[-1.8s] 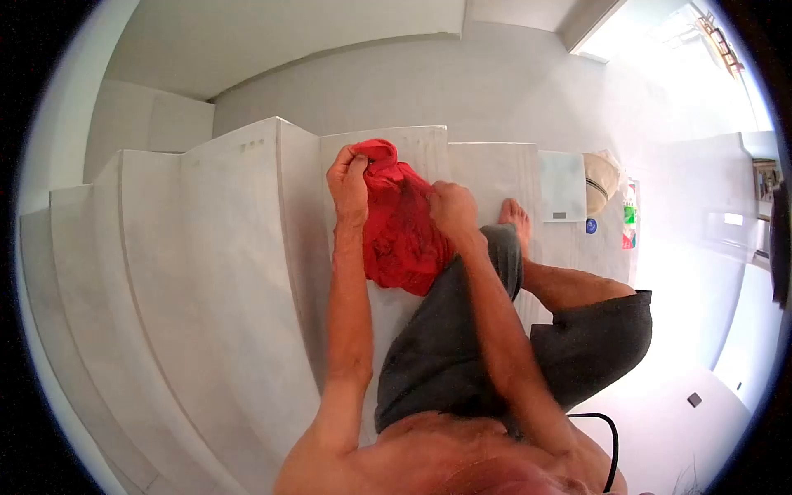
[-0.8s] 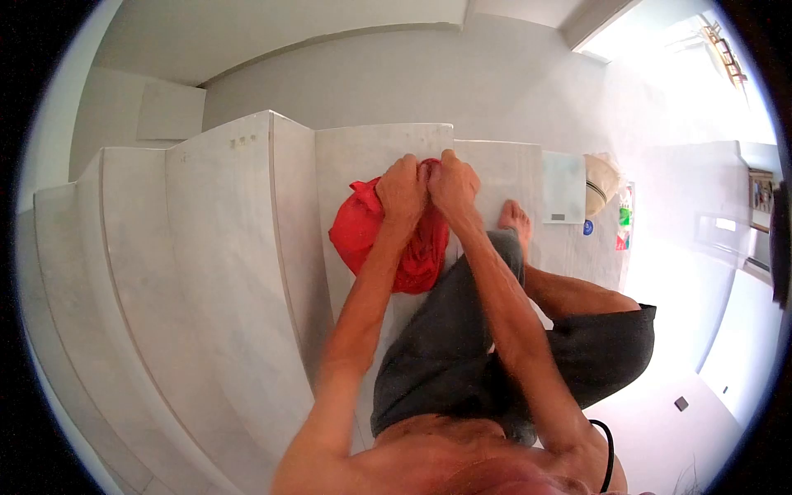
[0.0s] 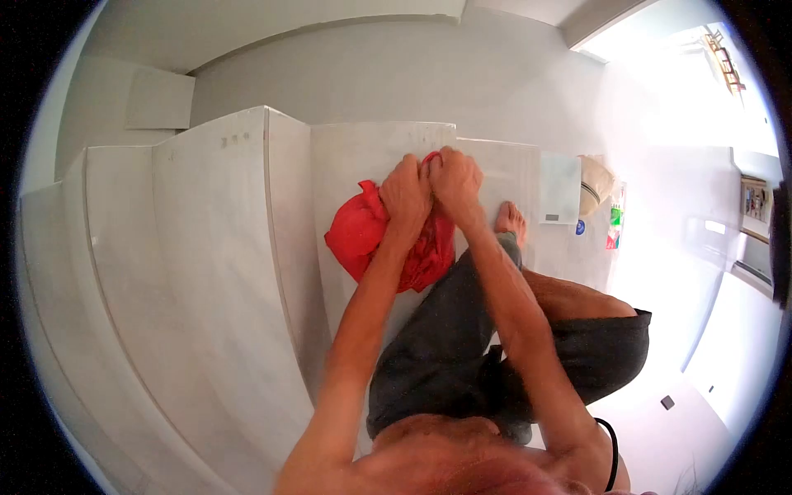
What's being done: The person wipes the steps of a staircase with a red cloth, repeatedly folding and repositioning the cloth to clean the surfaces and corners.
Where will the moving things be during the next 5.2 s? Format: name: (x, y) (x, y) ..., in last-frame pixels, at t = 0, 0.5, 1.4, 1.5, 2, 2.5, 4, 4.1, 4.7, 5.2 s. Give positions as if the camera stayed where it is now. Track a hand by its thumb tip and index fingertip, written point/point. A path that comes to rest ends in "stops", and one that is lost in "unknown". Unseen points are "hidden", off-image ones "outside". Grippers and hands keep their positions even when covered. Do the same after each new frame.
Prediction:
red cloth: (391, 231) (393, 227) (393, 226) (391, 228) (391, 228) (392, 234) (390, 232) (392, 230) (391, 230) (393, 215)
left hand: (426, 163)/(416, 172) (427, 145)/(417, 155) (425, 139)/(412, 151) (418, 150)/(409, 160) (418, 151)/(408, 163) (420, 155)/(410, 168) (419, 157)/(410, 166) (418, 150)/(409, 160) (422, 154)/(411, 166) (421, 125)/(411, 137)
right hand: (439, 154)/(443, 163) (437, 145)/(444, 150) (427, 139)/(439, 144) (425, 151)/(437, 155) (424, 144)/(433, 149) (428, 153)/(436, 159) (427, 150)/(435, 155) (425, 144)/(433, 151) (428, 151)/(436, 156) (429, 122)/(438, 127)

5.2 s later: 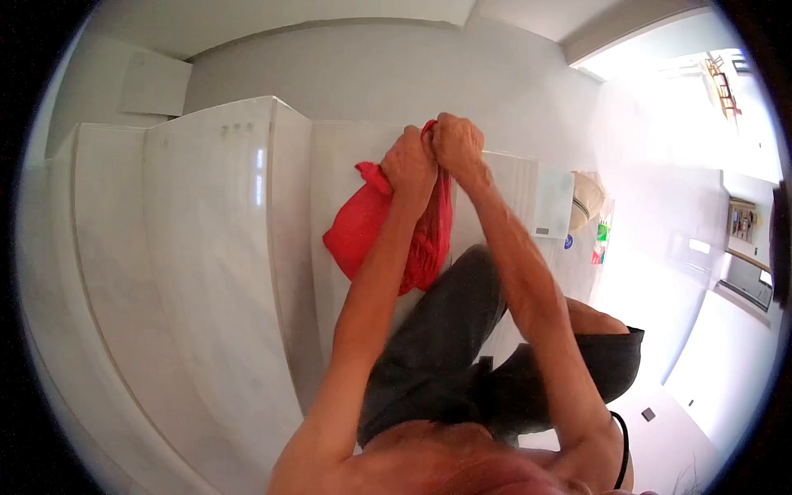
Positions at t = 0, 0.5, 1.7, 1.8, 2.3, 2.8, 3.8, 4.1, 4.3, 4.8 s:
red cloth: (392, 223) (399, 224) (403, 216) (404, 227) (407, 217) (394, 246) (390, 240) (390, 232) (392, 238) (391, 232)
left hand: (429, 132)/(417, 144) (439, 157)/(426, 166) (443, 143)/(430, 153) (449, 155)/(436, 165) (452, 140)/(441, 151) (414, 174)/(403, 188) (403, 151)/(394, 162) (403, 145)/(394, 156) (408, 155)/(399, 166) (407, 145)/(398, 157)
right hand: (437, 130)/(445, 136) (450, 155)/(457, 167) (455, 137)/(457, 149) (459, 156)/(461, 168) (461, 139)/(463, 152) (417, 175)/(429, 180) (412, 158)/(424, 164) (414, 150)/(425, 161) (419, 151)/(428, 162) (418, 143)/(426, 152)

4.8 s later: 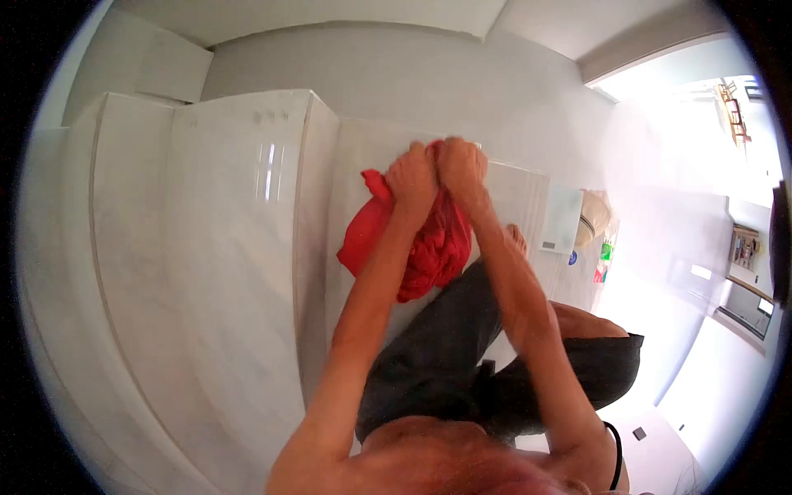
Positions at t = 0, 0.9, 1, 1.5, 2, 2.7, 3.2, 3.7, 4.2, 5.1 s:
red cloth: (408, 230) (410, 238) (408, 229) (407, 230) (393, 244) (398, 253) (404, 260) (400, 258) (393, 207) (403, 238)
left hand: (431, 148)/(421, 159) (434, 162)/(423, 172) (428, 143)/(418, 154) (427, 150)/(416, 157) (381, 162)/(376, 168) (380, 183)/(375, 186) (379, 233)/(384, 223) (392, 228)/(381, 218) (369, 150)/(359, 152) (383, 180)/(374, 186)
right hand: (441, 148)/(447, 157) (438, 155)/(446, 162) (435, 147)/(445, 155) (431, 148)/(438, 155) (388, 158)/(401, 157) (406, 179)/(415, 180) (417, 228)/(416, 219) (406, 224)/(414, 211) (389, 151)/(396, 148) (402, 186)/(408, 187)

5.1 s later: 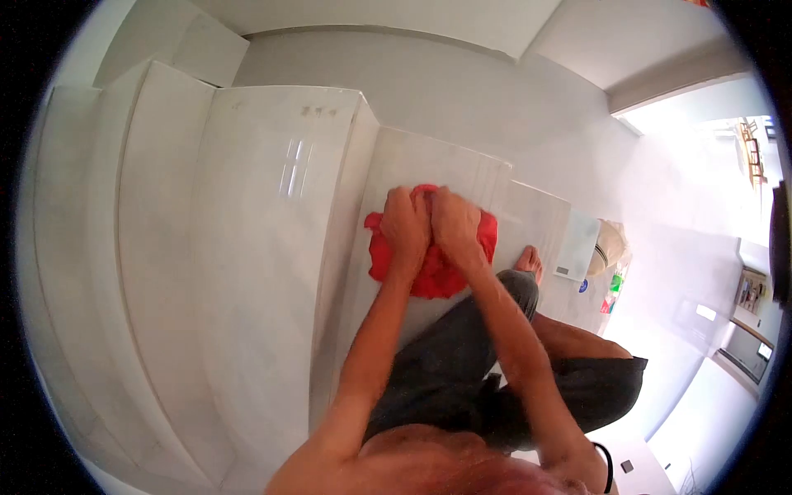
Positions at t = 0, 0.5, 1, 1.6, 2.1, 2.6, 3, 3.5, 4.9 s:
red cloth: (431, 245) (436, 205) (429, 232) (429, 194) (419, 268) (437, 232) (434, 234) (474, 224) (258, 204)
left hand: (419, 187)/(409, 191) (419, 142)/(412, 148) (415, 220)/(411, 199) (414, 156)/(407, 143) (411, 250)/(396, 228) (431, 198)/(430, 182) (455, 203)/(453, 189) (486, 172)/(483, 169) (307, 223)/(274, 189)
right hand: (436, 194)/(441, 197) (440, 147)/(445, 154) (422, 181)/(428, 175) (429, 146)/(435, 147) (406, 232)/(412, 225) (443, 204)/(451, 197) (459, 241)/(468, 220) (504, 217)/(498, 200) (307, 210)/(315, 199)

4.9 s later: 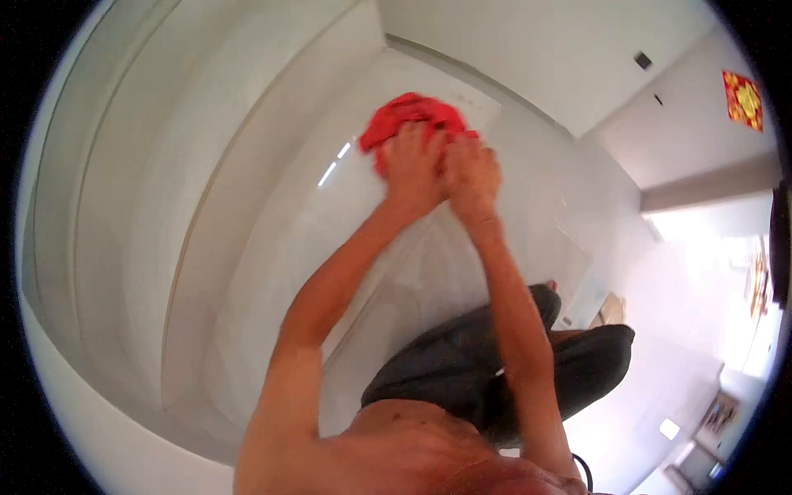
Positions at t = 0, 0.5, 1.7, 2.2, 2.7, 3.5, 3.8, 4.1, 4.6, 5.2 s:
red cloth: (417, 137) (389, 161) (311, 270) (280, 279) (256, 294) (235, 344) (230, 384) (227, 449) (220, 433) (285, 323)
left hand: (452, 166)/(443, 132) (404, 214)/(393, 179) (289, 291)/(278, 277) (264, 302)/(259, 289) (238, 309)/(228, 294) (247, 355)/(235, 341) (233, 398)/(224, 386) (239, 463)/(227, 456) (217, 431)/(208, 425) (277, 311)/(277, 302)
right hand: (450, 159)/(456, 156) (404, 208)/(408, 201) (320, 290)/(319, 281) (292, 300)/(286, 295) (287, 316)/(277, 304) (260, 370)/(233, 338) (272, 412)/(239, 382) (253, 472)/(232, 456) (234, 437)/(223, 428) (297, 329)/(279, 302)

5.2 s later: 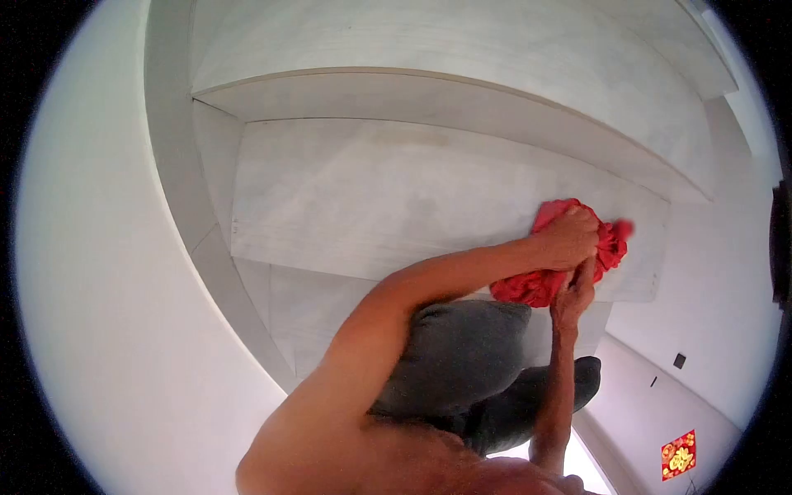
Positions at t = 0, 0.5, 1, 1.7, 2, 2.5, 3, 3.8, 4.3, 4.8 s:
red cloth: (566, 251) (324, 186) (405, 180) (461, 183) (298, 158) (325, 151) (578, 198) (453, 175) (529, 212) (636, 238)
left hand: (587, 251)/(585, 244) (297, 168)/(296, 153) (404, 148)/(398, 149) (457, 175)/(460, 159) (273, 145)/(265, 133) (320, 140)/(306, 126) (590, 189)/(592, 189) (452, 200)/(451, 182) (528, 221)/(528, 193) (642, 236)/(651, 226)
right hand: (571, 266)/(588, 247) (316, 195)/(313, 171) (427, 180)/(420, 160) (459, 201)/(464, 166) (291, 151)/(281, 132) (316, 148)/(312, 135) (585, 195)/(586, 182) (429, 204)/(428, 187) (523, 227)/(531, 201) (643, 236)/(646, 226)

